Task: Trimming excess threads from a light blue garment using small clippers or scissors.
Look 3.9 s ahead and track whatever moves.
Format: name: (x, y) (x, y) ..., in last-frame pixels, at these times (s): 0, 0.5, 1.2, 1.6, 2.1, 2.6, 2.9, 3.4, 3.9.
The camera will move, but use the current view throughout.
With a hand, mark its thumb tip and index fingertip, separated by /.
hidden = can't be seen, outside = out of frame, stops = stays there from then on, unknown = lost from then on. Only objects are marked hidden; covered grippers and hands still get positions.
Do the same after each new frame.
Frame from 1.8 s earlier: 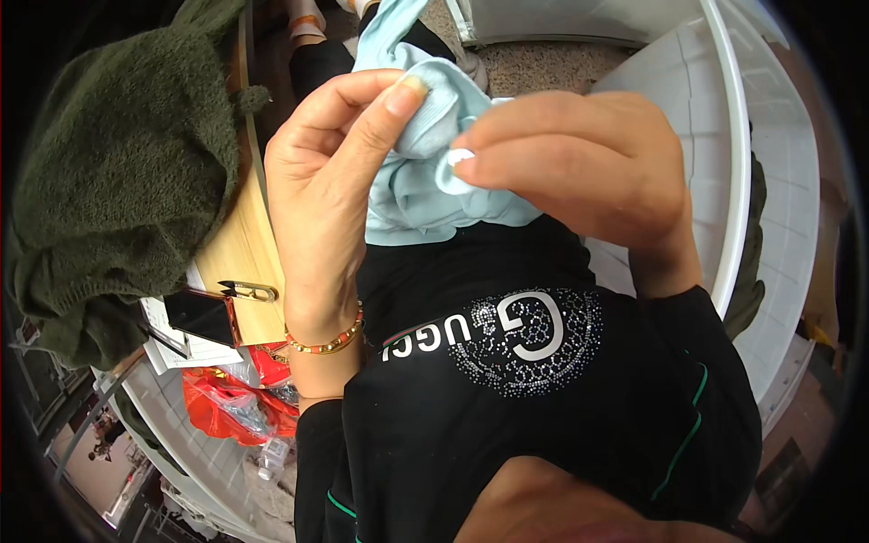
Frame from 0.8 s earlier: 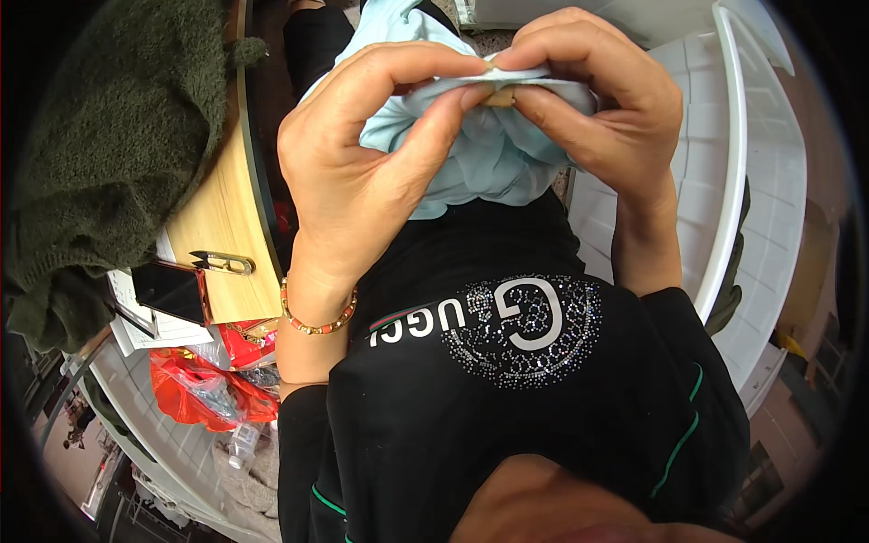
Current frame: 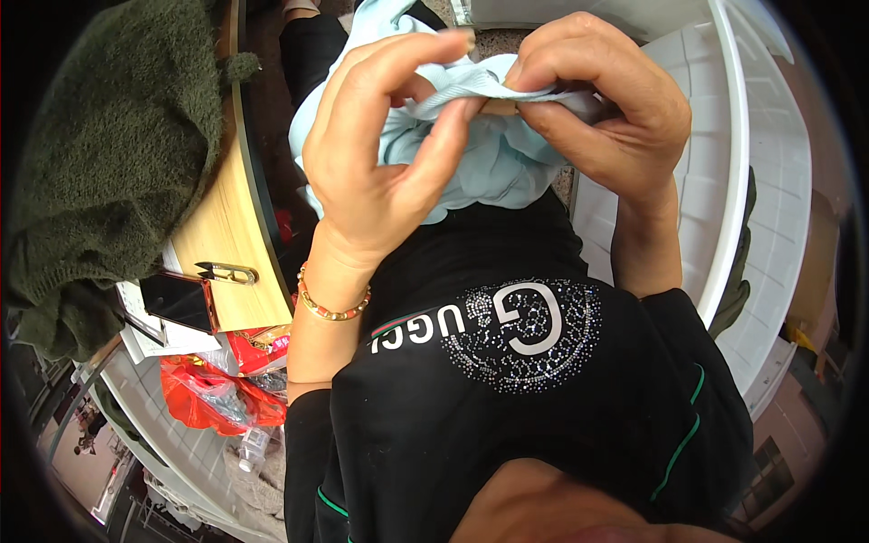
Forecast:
light blue buttoned cardigan: (475, 143) (480, 135) (482, 140) (482, 142) (487, 139) (490, 143) (540, 136) (512, 128) (535, 113)
left hand: (458, 94)/(452, 54) (471, 97)/(478, 74) (479, 93)/(458, 51) (481, 91)/(478, 66) (482, 98)/(493, 75) (473, 98)/(485, 82) (522, 107)/(524, 98) (504, 99)/(488, 72) (544, 46)/(553, 16)
right hand: (519, 94)/(524, 66) (534, 96)/(531, 74) (546, 100)/(547, 72) (526, 80)/(518, 56) (566, 128)/(568, 105) (551, 96)/(542, 74) (611, 95)/(604, 52) (649, 96)/(644, 92) (664, 115)/(654, 89)

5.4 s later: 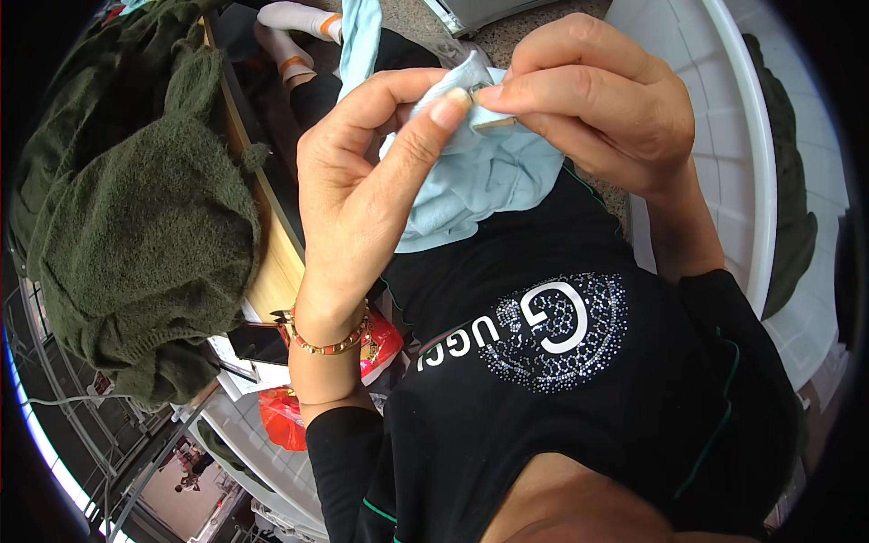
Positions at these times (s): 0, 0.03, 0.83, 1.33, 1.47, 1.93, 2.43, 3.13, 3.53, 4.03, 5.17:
light blue buttoned cardigan: (475, 163) (474, 163) (456, 175) (449, 180) (462, 175) (469, 159) (485, 147) (442, 162) (426, 174) (434, 175) (422, 205)
left hand: (463, 113)/(461, 87) (465, 118)/(460, 90) (440, 137)/(425, 113) (423, 149)/(414, 132) (428, 146)/(422, 134) (434, 128)/(419, 102) (435, 132)/(448, 127) (380, 132)/(340, 127) (365, 162)/(370, 159) (339, 159)/(360, 148) (371, 163)/(384, 136)
right hand: (524, 110)/(521, 89) (522, 109)/(519, 88) (481, 124)/(477, 93) (467, 141)/(471, 111) (468, 135)/(472, 105) (488, 111)/(481, 92) (491, 104)/(472, 57) (575, 87)/(542, 65) (539, 93)/(518, 81) (585, 108)/(574, 101) (467, 159)/(435, 165)

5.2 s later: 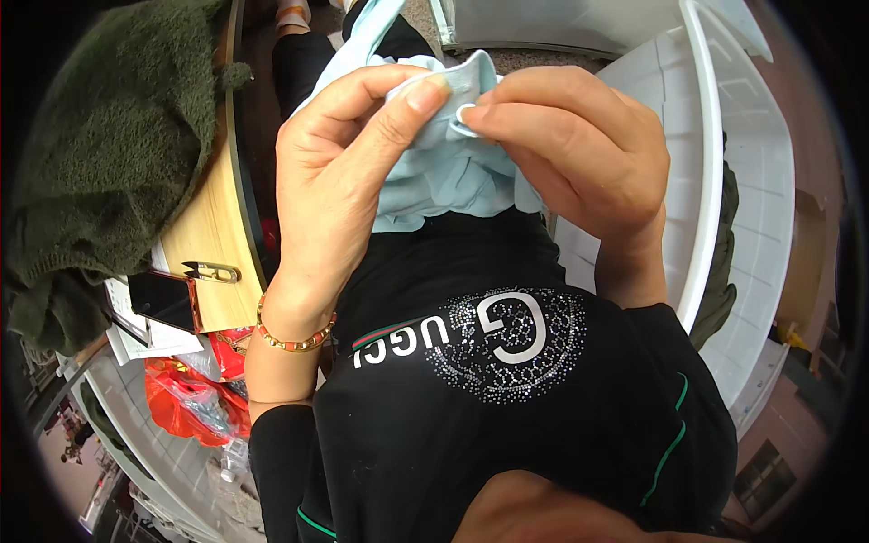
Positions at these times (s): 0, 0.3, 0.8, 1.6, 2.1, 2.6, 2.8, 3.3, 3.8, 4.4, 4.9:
light blue buttoned cardigan: (448, 156) (446, 158) (437, 168) (448, 169) (479, 152) (487, 148) (486, 154) (473, 135) (462, 139) (463, 159) (447, 132)
left hand: (425, 93)/(439, 77) (435, 104)/(447, 88) (441, 132)/(428, 81) (421, 140)/(430, 111) (448, 133)/(461, 111) (468, 132)/(479, 108) (462, 123)/(472, 101) (421, 85)/(430, 71) (402, 62)/(418, 66) (473, 102)/(479, 95) (485, 130)/(483, 99)
right hand: (498, 132)/(485, 120) (500, 116)/(490, 105) (481, 103)/(466, 94) (490, 128)/(490, 103) (510, 123)/(500, 104) (522, 118)/(514, 95) (519, 123)/(512, 103) (582, 99)/(568, 77) (608, 116)/(600, 92) (523, 135)/(513, 119) (511, 125)/(499, 107)

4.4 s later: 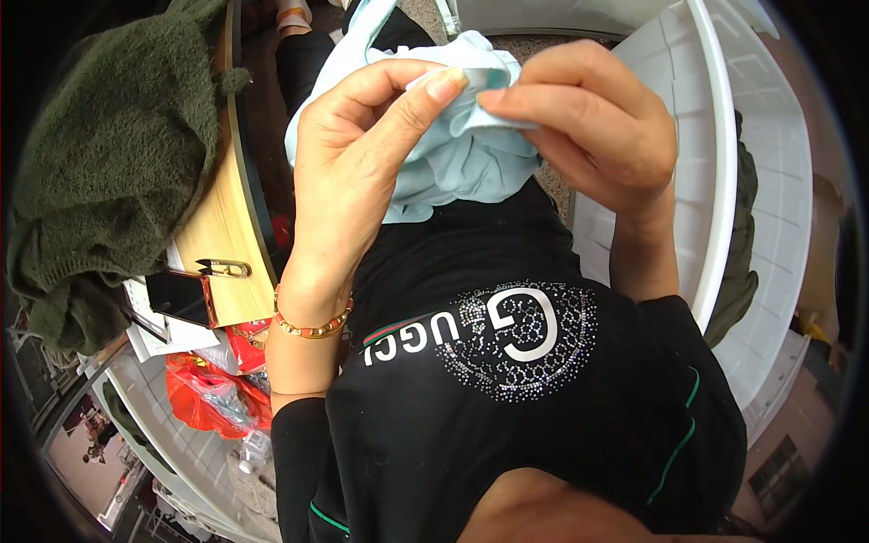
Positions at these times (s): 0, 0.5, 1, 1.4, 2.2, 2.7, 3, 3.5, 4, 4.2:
light blue buttoned cardigan: (448, 143) (432, 117) (442, 148) (443, 154) (445, 159) (423, 152) (411, 150) (407, 151) (428, 156) (437, 161)
left hand: (452, 84)/(462, 77) (469, 112)/(468, 81) (444, 132)/(444, 99) (430, 137)/(433, 113) (438, 136)/(435, 106) (447, 141)/(441, 120) (444, 139)/(429, 115) (435, 136)/(432, 112) (446, 146)/(436, 128) (449, 159)/(437, 142)
right hand: (513, 115)/(495, 97) (501, 106)/(481, 87) (494, 120)/(467, 91) (485, 125)/(477, 101) (495, 121)/(491, 102) (502, 118)/(495, 97) (487, 127)/(476, 111) (489, 120)/(480, 104) (485, 127)/(477, 114) (495, 139)/(482, 120)

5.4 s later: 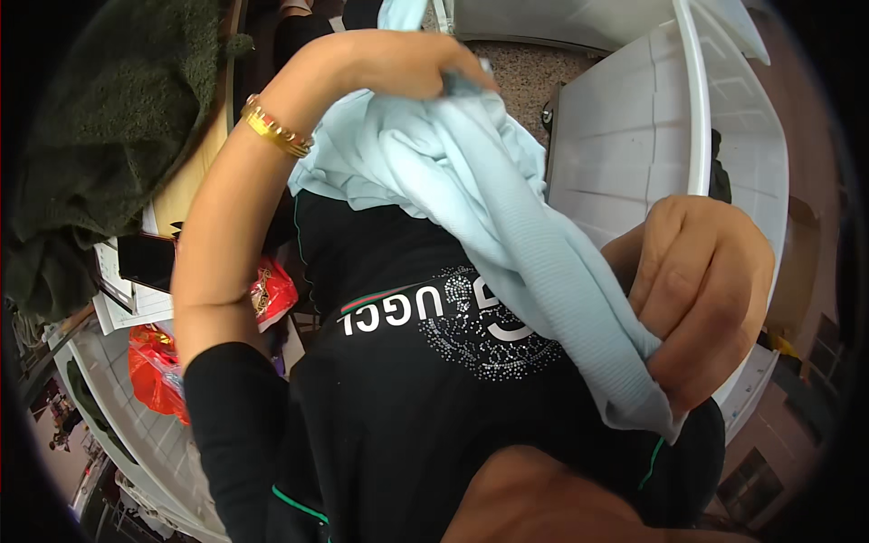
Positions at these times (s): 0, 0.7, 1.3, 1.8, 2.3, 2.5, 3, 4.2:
light blue buttoned cardigan: (482, 197) (429, 170) (516, 104) (572, 83) (322, 142) (310, 109) (661, 123) (621, 109)
light blue buttoned cardigan: hidden hidden hidden (333, 124) (333, 124) (333, 124) (333, 124) (402, 118)
left hand: (443, 88)/(496, 92) (380, 194)/(354, 176) (292, 149)/(318, 100) (491, 144)/(497, 98) (91, 101)/(130, 22) unknown
right hand: (658, 384)/(669, 397) (472, 147)/(465, 139) (725, 18)/outside unknown

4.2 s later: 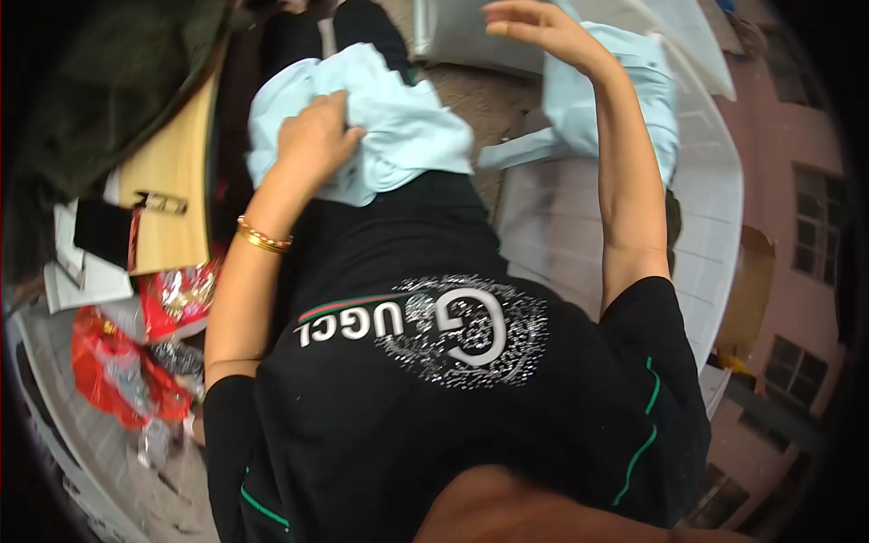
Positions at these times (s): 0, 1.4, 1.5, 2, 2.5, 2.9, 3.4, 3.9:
light blue buttoned cardigan: (367, 125) (349, 133) (351, 133) (339, 170) (375, 163) (366, 147) (382, 127) (472, 100)
left hand: (351, 127)/(336, 101) (327, 178)/(323, 173) (319, 186)/(316, 182) (315, 282)/(306, 274) (291, 208)/(296, 193) (342, 154)/(352, 135) (286, 95)/(275, 89) (369, 61)/(363, 33)
right hand: (499, 28)/(487, 12) (445, 119)/(437, 110) (440, 119)/(430, 108) (458, 166)/(451, 160) (554, 220)/(541, 203) (391, 176)/(374, 133) (515, 80)/(496, 66) (778, 88)/(762, 44)

